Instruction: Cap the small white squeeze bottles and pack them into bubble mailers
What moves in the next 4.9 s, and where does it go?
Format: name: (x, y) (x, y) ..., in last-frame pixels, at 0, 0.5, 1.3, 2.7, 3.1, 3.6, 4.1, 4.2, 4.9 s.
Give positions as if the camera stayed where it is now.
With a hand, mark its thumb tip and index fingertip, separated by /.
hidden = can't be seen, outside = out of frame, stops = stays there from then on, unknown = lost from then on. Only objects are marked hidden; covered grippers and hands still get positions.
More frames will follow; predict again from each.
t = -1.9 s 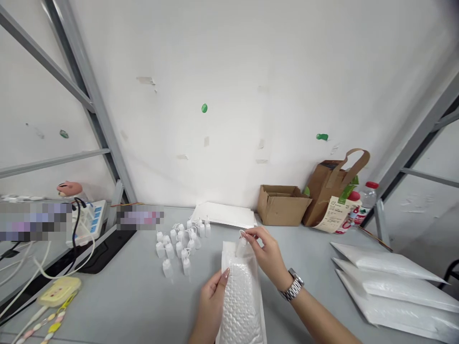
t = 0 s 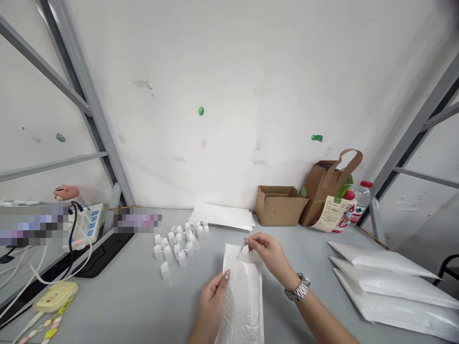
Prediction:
white bubble mailer: (241, 301) (237, 303) (255, 283) (251, 293) (258, 278) (265, 284) (402, 231) (371, 227) (339, 246)
left hand: (231, 272)/(238, 269) (227, 272)/(231, 269) (257, 320)/(253, 303) (241, 262)/(240, 242) (259, 298)/(249, 255) (259, 332)/(257, 309) (231, 272)/(230, 260) (232, 273)/(231, 261) (233, 275)/(234, 265)
right hand: (246, 240)/(245, 247) (230, 265)/(233, 275) (268, 246)/(259, 233) (244, 322)/(249, 256) (272, 279)/(260, 265) (304, 273)/(282, 261) (411, 251)/(411, 226) (388, 247)/(374, 226) (260, 237)/(258, 227)

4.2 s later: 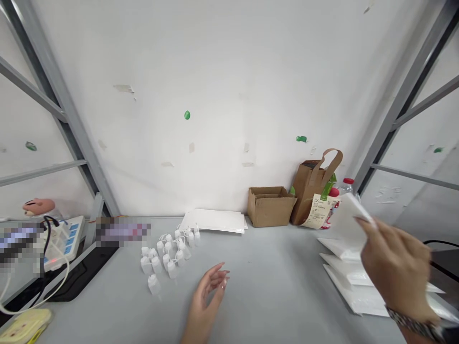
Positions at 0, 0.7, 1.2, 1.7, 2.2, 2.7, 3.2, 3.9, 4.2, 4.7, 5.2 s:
white bubble mailer: (353, 223) (323, 245) stops
white bubble mailer: hidden (214, 221) (222, 203) (216, 297) (201, 315) (195, 318) (191, 316) (198, 316) (192, 314) (192, 314) (183, 320)
small white squeeze bottle: hidden hidden hidden hidden (192, 236) (208, 225) (198, 256) hidden hidden hidden hidden
small white squeeze bottle: hidden hidden hidden hidden hidden hidden hidden (191, 239) (190, 240) (192, 258) (188, 271)
left hand: (224, 280)/(223, 267) (225, 282)/(226, 271) (225, 283)/(226, 271) (209, 274)/(211, 270) (201, 300)/(204, 301) (198, 297)/(198, 295) (191, 291)/(192, 287) (184, 287)/(187, 291) (181, 289)/(186, 291) (181, 287)/(191, 288) (171, 289)/(181, 287)
right hand: (370, 241)/(356, 221) (252, 240)/(250, 230) (246, 223)/(248, 229) (248, 283)/(255, 298) (196, 234)/(197, 229) (209, 211)/(210, 217) (197, 243)/(200, 244) (198, 231)/(198, 231) (188, 230)/(189, 236) (191, 241)/(194, 250) (185, 260)/(185, 256)

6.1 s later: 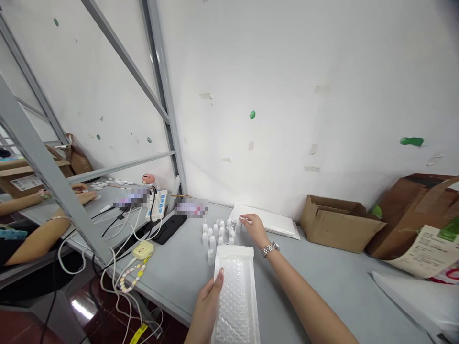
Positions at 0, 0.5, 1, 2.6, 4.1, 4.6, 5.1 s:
white bubble mailer: (235, 299) (242, 301) (277, 314) hidden (458, 297) stops
white bubble mailer: hidden hidden hidden hidden (283, 237) (256, 292) (267, 310)
white bubble mailer: hidden hidden hidden hidden (299, 233) (275, 293) (292, 208)
small white squeeze bottle: (238, 227) (254, 231) (271, 264) hidden hidden hidden hidden
left hand: (222, 270)/(226, 269) (232, 270)/(235, 271) (265, 275)/(273, 285) (266, 276)/(277, 270) (255, 277)/(257, 268) (266, 280)/(257, 277) (255, 283)/(253, 284)
right hand: (242, 219)/(239, 217) (264, 219)/(261, 210) (274, 257)/(278, 264) unknown

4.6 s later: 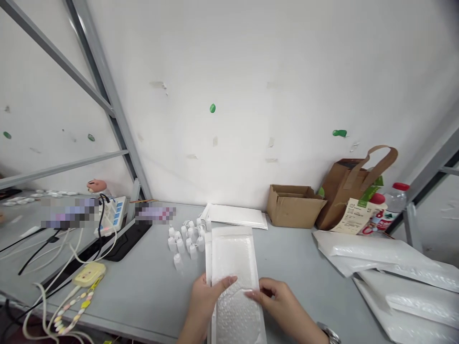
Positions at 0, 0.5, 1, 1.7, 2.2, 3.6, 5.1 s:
white bubble mailer: (224, 287) (234, 300) (227, 305) (229, 301) (230, 303) (225, 300) (221, 306)
white bubble mailer: (237, 285) (246, 200) (234, 221) stops
small white squeeze bottle: hidden hidden (203, 232) (233, 252) hidden hidden hidden
left hand: (233, 272)/(226, 271) (222, 278)/(223, 279) (222, 295)/(223, 290) (228, 288)/(228, 282) (222, 276)/(230, 281) (222, 282)/(223, 274) (219, 282)/(224, 284)
right hand: (247, 290)/(261, 303) (261, 212)/(258, 207) (207, 220)/(208, 214) (240, 241)/(236, 244) (241, 266)/(244, 277) (239, 239)/(237, 244) (209, 236)/(212, 235)

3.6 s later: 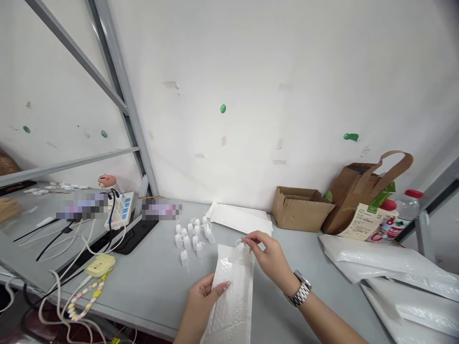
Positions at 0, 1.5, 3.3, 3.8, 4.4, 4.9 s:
white bubble mailer: (231, 298) (227, 304) (216, 284) (233, 286) (233, 272) (257, 276)
small white squeeze bottle: hidden hidden (242, 241) (248, 242) (304, 266) hidden
left hand: (229, 280)/(229, 272) (226, 280)/(230, 282) (205, 245)/(208, 240) (234, 274)/(234, 252) (242, 268)/(236, 245) (242, 277)/(255, 258)
right hand: (246, 239)/(244, 243) (215, 235)/(218, 234) (248, 242)/(252, 248) (256, 253)/(251, 256) (318, 287)/(319, 281) (285, 277)/(276, 288)

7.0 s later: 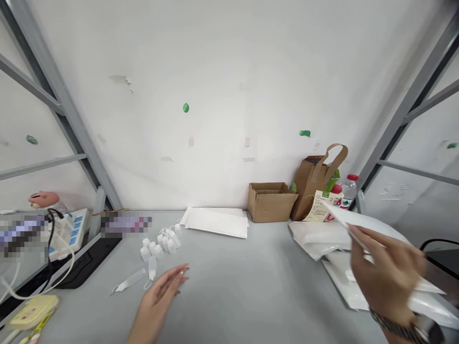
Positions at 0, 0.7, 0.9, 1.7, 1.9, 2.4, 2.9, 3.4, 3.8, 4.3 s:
white bubble mailer: (217, 222) (217, 222) (208, 218) (177, 307) (165, 314) (154, 312) (169, 302) (164, 310) (149, 320) (159, 316)
small white squeeze bottle: hidden hidden hidden hidden (178, 238) (174, 236) (196, 247) hidden hidden hidden
small white squeeze bottle: hidden hidden hidden hidden hidden hidden (171, 240) (171, 240) (173, 240) (183, 247)
left hand: (182, 271)/(186, 266) (136, 285)/(126, 278) (134, 283)/(126, 277) (185, 279)/(189, 279) (178, 285)/(182, 284) (165, 286)/(168, 285) (184, 281)/(185, 278) (172, 279)/(177, 288) (167, 287)/(171, 285) (180, 284)/(180, 285)

